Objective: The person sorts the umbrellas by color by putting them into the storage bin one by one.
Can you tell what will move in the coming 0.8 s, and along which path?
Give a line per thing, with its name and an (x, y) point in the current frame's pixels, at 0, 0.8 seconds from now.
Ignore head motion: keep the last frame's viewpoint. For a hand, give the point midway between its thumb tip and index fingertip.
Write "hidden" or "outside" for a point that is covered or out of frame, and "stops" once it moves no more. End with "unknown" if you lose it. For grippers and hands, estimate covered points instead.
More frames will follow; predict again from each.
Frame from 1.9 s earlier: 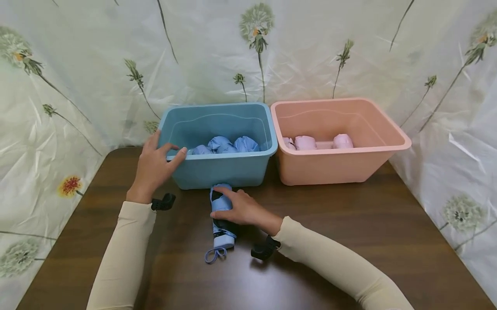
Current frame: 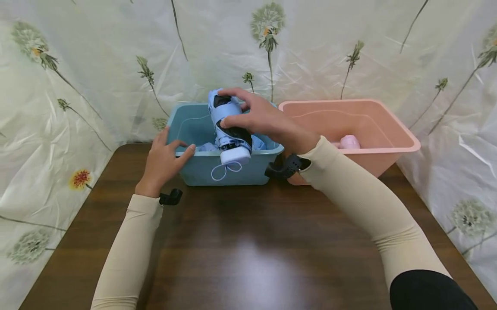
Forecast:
folded blue umbrella: (229, 126) (217, 124)

